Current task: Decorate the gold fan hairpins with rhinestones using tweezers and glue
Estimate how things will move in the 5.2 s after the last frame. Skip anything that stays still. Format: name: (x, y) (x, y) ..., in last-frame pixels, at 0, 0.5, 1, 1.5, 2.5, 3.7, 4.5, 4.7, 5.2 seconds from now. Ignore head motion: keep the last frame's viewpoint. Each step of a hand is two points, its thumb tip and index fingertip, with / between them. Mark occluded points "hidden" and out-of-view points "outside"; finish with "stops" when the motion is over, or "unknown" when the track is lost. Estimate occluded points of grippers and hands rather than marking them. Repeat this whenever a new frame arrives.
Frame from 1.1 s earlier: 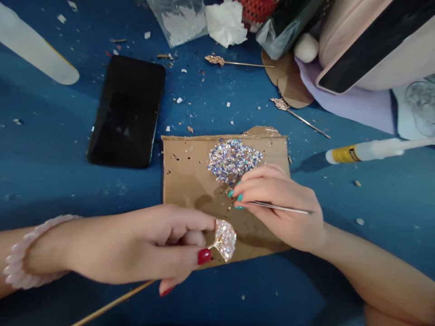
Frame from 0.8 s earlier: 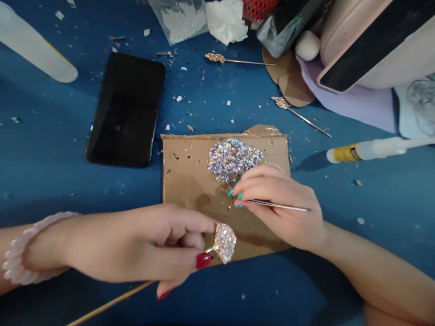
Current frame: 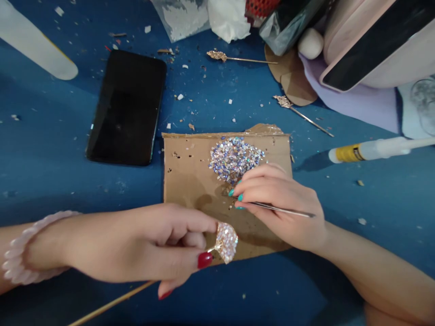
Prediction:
gold fan hairpin with rhinestones: (225, 243) (225, 241) (225, 239) (225, 238) (225, 237) (225, 235) (225, 234) (226, 229) (226, 221)
metal tweezers: (277, 209) (284, 208) (309, 249) (312, 256) (312, 260) hidden (316, 271) (322, 267) (318, 261)
left hand: (211, 256)/(219, 262) (213, 252)/(208, 271) (211, 251)/(203, 269) (212, 251)/(210, 268) (214, 248)/(218, 266) (207, 248)/(233, 237) (210, 245)/(225, 253) (211, 240)/(221, 250) (215, 232)/(228, 232)
right hand: (237, 200)/(240, 206) (240, 201)/(244, 207) (253, 240)/(256, 245) (252, 241)/(254, 248) (250, 242)/(251, 245) unknown

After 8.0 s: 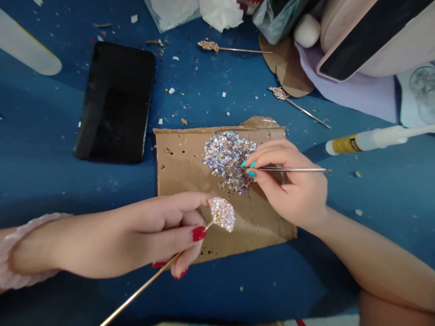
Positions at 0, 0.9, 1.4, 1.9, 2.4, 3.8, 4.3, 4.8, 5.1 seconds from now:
metal tweezers: (284, 169) (283, 174) (282, 176) (283, 178) (283, 178) (303, 202) (307, 220) (313, 242) (316, 256)
left hand: (205, 228)/(217, 233) (208, 225)/(217, 226) (209, 225)/(219, 230) (209, 227)/(215, 238) (208, 227)/(222, 217) stops
right hand: (250, 165)/(250, 173) (250, 168)/(248, 178) (248, 170)/(245, 179) (248, 172)/(246, 180) (247, 171)/(246, 181) (252, 191)/(258, 201) unknown

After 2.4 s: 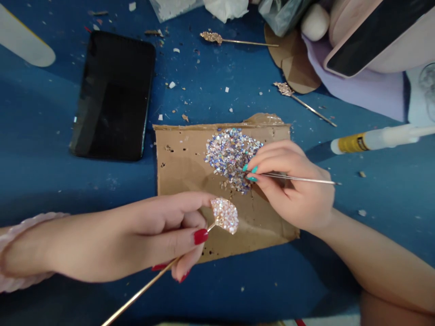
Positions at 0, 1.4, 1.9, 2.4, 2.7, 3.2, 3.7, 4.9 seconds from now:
metal tweezers: (288, 178) (311, 204) (316, 223) (322, 246) (326, 262) (326, 260) (325, 265) hidden
left hand: (209, 228)/(224, 217) (209, 230)/(224, 216) (209, 234)/(224, 218) (207, 234)/(225, 217) (209, 232)/(225, 217) (204, 234)/(221, 216) (211, 232)/(228, 217) (205, 232)/(218, 230)
right hand: (251, 170)/(249, 180) (256, 191)/(263, 202) unknown

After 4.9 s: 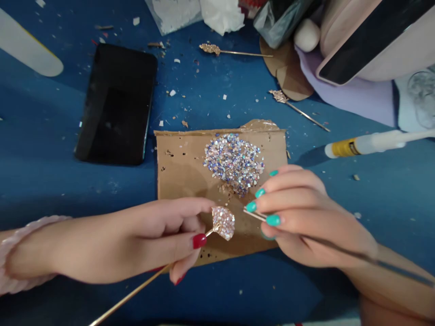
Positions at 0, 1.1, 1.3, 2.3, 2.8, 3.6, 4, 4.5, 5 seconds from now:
gold fan hairpin with rhinestones: (222, 224) (218, 232) (218, 232) (189, 220) outside outside outside outside outside
metal tweezers: hidden (291, 160) (287, 154) (269, 162) (259, 165) (258, 168) (260, 172) stops
left hand: (204, 234)/(217, 233) (207, 245)/(222, 235) (206, 243)/(223, 235) (200, 205)/(190, 226) unknown

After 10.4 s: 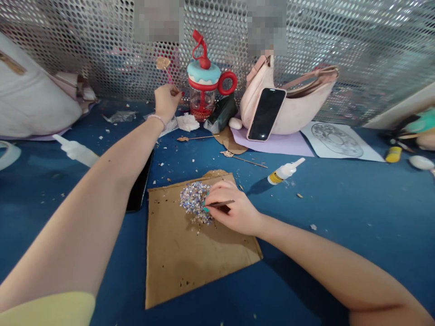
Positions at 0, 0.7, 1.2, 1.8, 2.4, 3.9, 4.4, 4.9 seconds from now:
gold fan hairpin with rhinestones: (163, 65) (154, 70) (153, 73) (176, 70) (178, 71) stops
left hand: (186, 96)/(183, 93) (180, 87)/(176, 84) (180, 89)/(176, 85) (186, 103)/(183, 95) (188, 103)/(185, 98) (170, 129)/(165, 114) (153, 167)/(152, 144) (148, 183)/(151, 145)

